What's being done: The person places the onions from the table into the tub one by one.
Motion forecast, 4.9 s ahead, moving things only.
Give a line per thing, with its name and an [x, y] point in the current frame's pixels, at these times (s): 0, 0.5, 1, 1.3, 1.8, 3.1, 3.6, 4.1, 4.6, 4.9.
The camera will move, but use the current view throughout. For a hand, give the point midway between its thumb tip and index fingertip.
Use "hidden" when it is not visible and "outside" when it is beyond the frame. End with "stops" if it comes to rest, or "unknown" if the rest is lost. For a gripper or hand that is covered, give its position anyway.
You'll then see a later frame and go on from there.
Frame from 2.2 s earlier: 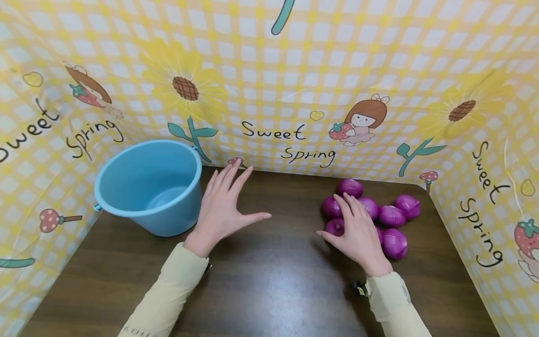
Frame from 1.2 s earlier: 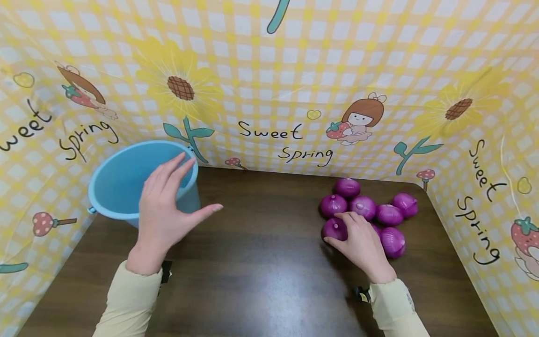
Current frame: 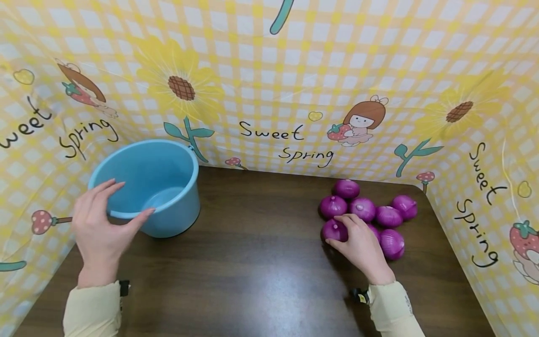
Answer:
blue plastic tub: [147, 187] [147, 188] [152, 187] [163, 186] [184, 187] [236, 196] [256, 208] [273, 233] stops
left hand: [132, 196] [133, 209] [137, 212] [147, 211] [165, 212] [215, 224] [227, 235] [234, 261] stops

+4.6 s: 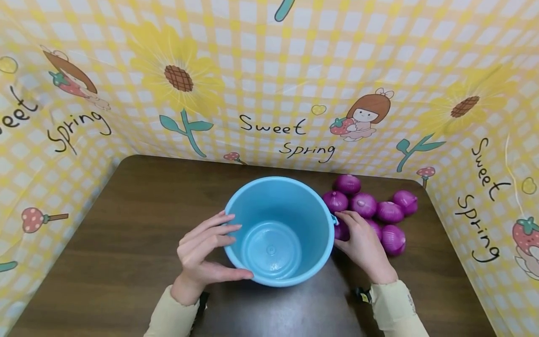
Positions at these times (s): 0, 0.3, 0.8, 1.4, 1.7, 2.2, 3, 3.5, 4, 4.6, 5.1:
purple onion: [340, 228] [340, 228] [343, 225] [346, 216] [349, 210] [351, 203] [345, 197] [330, 200] [315, 208] [298, 221] [294, 222]
right hand: [323, 225] [323, 225] [325, 222] [333, 215] [338, 209] [341, 203] [336, 201] [324, 202] [309, 210] [290, 224] [287, 223]

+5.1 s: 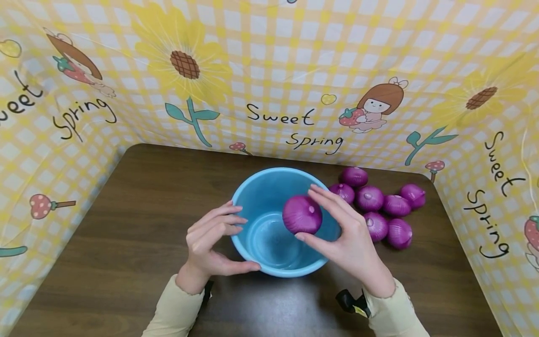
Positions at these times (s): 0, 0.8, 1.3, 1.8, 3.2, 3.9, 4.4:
purple onion: [302, 215] [282, 247] stops
right hand: [294, 216] [310, 208] [328, 203] [343, 200] [374, 200] [364, 210] [360, 217]

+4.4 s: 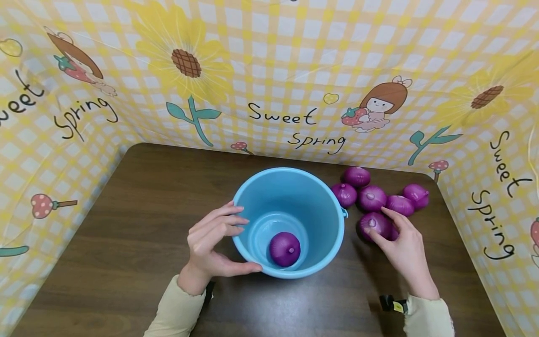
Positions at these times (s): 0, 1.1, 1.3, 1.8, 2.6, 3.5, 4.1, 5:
purple onion: [374, 227] [367, 227] [367, 227] [365, 229] [366, 228] [362, 219] [362, 208] [363, 197]
right hand: [363, 218] [354, 224] [354, 224] [351, 224] [351, 223] [348, 215] [348, 207] [351, 197]

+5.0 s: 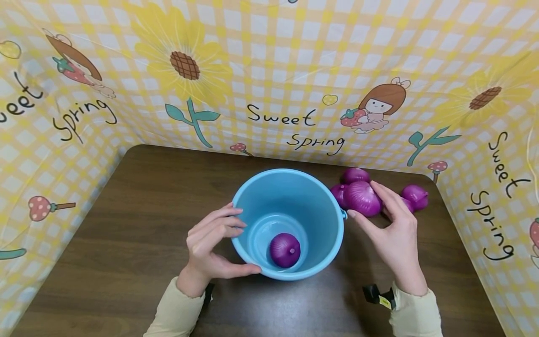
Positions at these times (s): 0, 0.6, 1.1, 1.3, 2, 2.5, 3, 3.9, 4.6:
purple onion: [362, 198] [363, 194] [361, 190] [357, 190] [339, 196] [323, 205] [315, 213] [277, 219] [277, 219]
right hand: [350, 198] [352, 194] [350, 193] [346, 192] [329, 197] [313, 206] [308, 209] [321, 207] [330, 204]

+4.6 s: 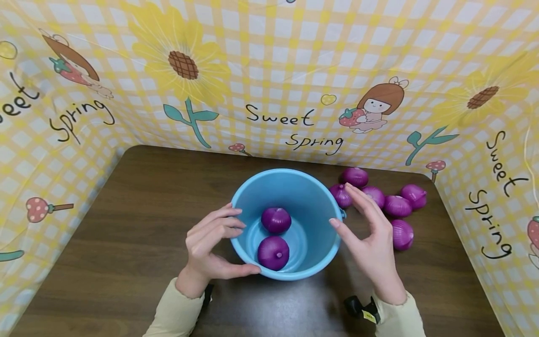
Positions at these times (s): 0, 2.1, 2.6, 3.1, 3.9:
right hand: [329, 204] [379, 199] [393, 197] [405, 196] [409, 199]

